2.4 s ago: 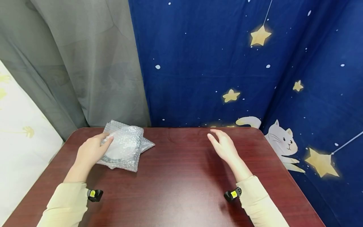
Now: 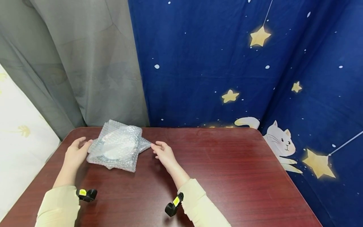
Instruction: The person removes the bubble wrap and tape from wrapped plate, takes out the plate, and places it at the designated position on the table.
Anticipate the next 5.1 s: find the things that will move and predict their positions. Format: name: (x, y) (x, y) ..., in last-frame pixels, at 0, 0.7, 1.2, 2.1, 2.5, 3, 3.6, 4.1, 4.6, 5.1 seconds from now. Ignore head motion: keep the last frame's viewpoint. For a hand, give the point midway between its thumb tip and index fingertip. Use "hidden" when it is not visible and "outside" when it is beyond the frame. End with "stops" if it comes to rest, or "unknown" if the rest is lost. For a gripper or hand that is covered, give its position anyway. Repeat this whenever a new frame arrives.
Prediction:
clear bubble wrap sheet: (117, 146) (117, 146) (117, 146) (118, 145) (118, 145) (118, 145) (118, 146) (120, 147) (121, 148) (124, 149)
right hand: (149, 144) (141, 147) (138, 148) (135, 146) (135, 147) (136, 145) (136, 145) (137, 146) (139, 147) (141, 148)

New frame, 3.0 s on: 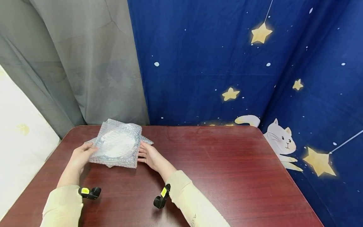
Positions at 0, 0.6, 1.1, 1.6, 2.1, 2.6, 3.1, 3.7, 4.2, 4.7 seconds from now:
white plate with green lettered rim: (118, 143) (118, 144) (120, 145) (122, 147) (124, 147) (129, 148) (134, 149) (143, 150) (152, 151) (160, 151)
clear bubble wrap sheet: (117, 144) (118, 144) (120, 146) (121, 147) (124, 148) (129, 148) (134, 150) (143, 151) (152, 152) (160, 153)
left hand: (90, 145) (91, 146) (93, 147) (94, 148) (97, 148) (103, 147) (109, 149) (119, 151) (128, 151) (136, 152)
right hand: (135, 144) (136, 144) (137, 145) (139, 146) (141, 147) (146, 147) (152, 148) (161, 151) (169, 152) (176, 154)

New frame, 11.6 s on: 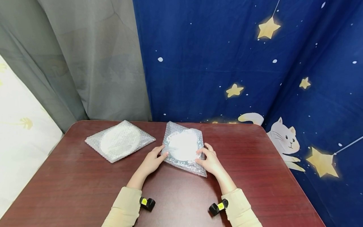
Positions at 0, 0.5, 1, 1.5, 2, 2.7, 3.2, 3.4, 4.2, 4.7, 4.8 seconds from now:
right hand: (193, 157) (192, 151) (190, 148) (189, 152) (189, 151) (188, 153) (188, 155) stops

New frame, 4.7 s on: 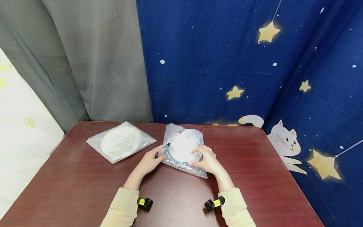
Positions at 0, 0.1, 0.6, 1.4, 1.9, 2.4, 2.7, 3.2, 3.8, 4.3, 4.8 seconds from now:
left hand: (161, 150) (160, 150) (158, 149) (147, 143) (138, 140) (130, 137) (129, 139) (135, 147) (143, 152) (149, 155) (150, 159)
right hand: (188, 160) (188, 160) (189, 156) (200, 146) (209, 145) (217, 145) (220, 146) (223, 149) (221, 154) (214, 157) unknown

